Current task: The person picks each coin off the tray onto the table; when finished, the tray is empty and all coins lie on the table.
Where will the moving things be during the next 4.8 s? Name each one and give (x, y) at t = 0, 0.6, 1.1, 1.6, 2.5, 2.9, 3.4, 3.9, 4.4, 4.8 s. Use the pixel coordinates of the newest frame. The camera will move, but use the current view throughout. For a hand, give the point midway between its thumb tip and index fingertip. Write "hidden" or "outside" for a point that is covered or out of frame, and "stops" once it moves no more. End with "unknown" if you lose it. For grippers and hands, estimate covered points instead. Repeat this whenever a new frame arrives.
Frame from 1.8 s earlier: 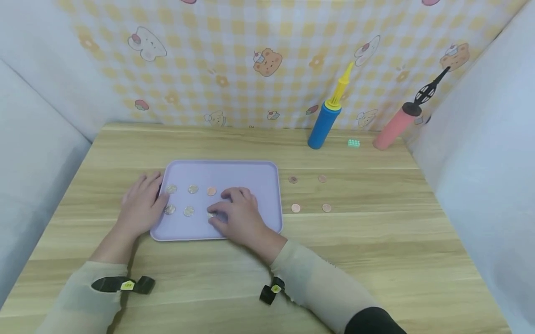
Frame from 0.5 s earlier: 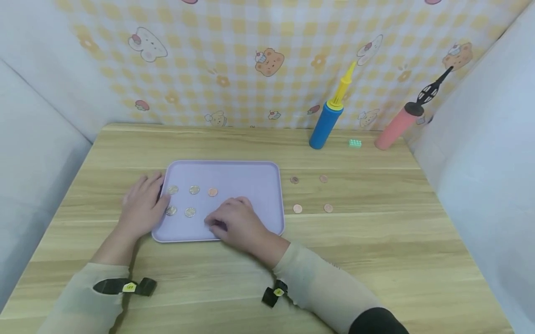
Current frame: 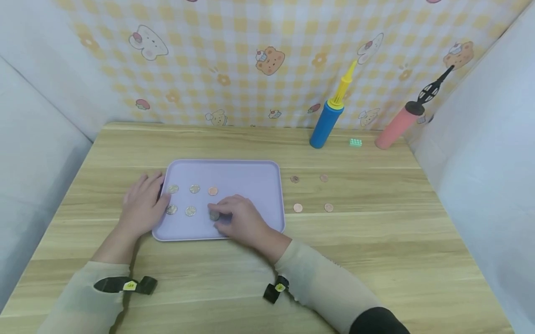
silver coin: (214, 214) (218, 207) (219, 208) (230, 207) (279, 196) (316, 183) (347, 176) (350, 177) hidden hidden
right hand: (206, 217) (210, 208) (209, 210) (220, 210) (270, 198) (309, 185) (341, 175) (346, 176) stops

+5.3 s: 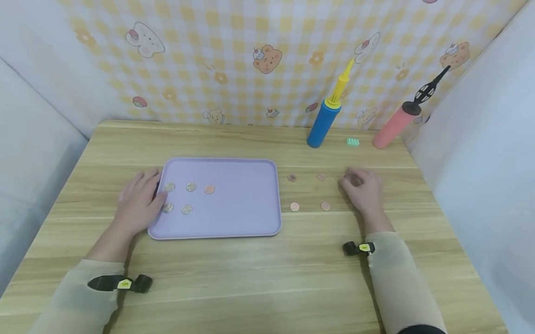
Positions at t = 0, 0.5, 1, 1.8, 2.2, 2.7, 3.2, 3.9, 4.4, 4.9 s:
copper coin: (209, 189) (209, 189) (209, 189) (209, 189) (209, 189) (208, 199) (203, 201) (206, 197) (203, 201) (208, 201)
right hand: (342, 174) (303, 175) (264, 181) (216, 196) (203, 194) (202, 200) (198, 203) (197, 197) (194, 203) (197, 203)

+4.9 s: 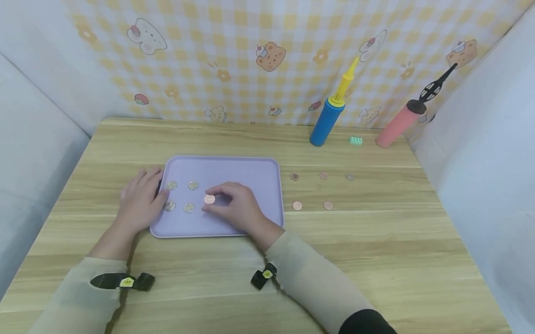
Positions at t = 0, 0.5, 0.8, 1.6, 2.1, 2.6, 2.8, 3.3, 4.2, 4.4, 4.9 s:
copper coin: (210, 199) (225, 204) (243, 203) (311, 198) (349, 199) (355, 203) (354, 204) hidden hidden hidden (355, 205)
right hand: (200, 202) (217, 208) (235, 206) (304, 202) (344, 201) (351, 205) (352, 207) (352, 206) (338, 196) (333, 196) (305, 199)

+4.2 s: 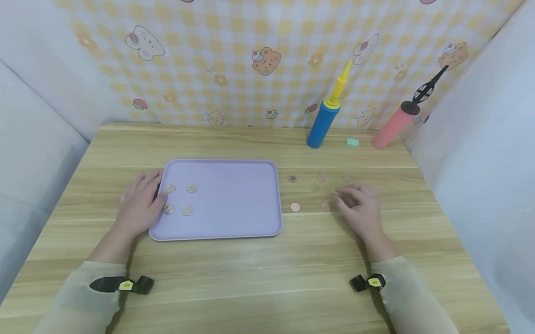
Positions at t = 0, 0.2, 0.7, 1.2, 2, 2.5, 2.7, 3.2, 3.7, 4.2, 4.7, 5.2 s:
right hand: (335, 196) (330, 196) (302, 199) (259, 203) (217, 209) (194, 212) (186, 211) (178, 210) (178, 212) (182, 213) (181, 214) (175, 216)

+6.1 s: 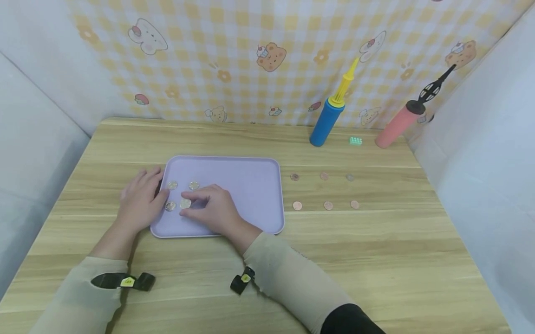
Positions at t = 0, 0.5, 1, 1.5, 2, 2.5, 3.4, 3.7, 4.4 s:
silver coin: (186, 203) (196, 209) (219, 207) (257, 200) (312, 179) (364, 170) hidden hidden hidden
right hand: (177, 204) (185, 213) (211, 212) (250, 202) (305, 180) (359, 169) (371, 176) stops

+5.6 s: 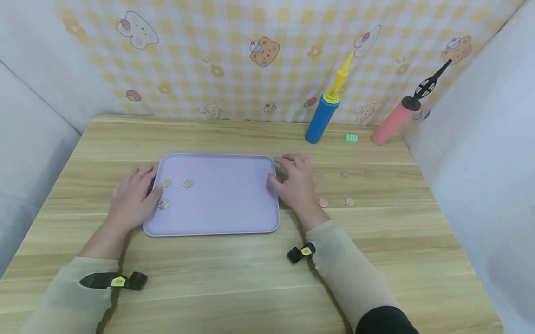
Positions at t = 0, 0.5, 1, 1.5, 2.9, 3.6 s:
silver coin: (187, 183) (187, 183) (187, 183) (187, 183) (178, 196) (180, 195)
right hand: (270, 167) (243, 173) (207, 190) (175, 190) (171, 197) (170, 196)

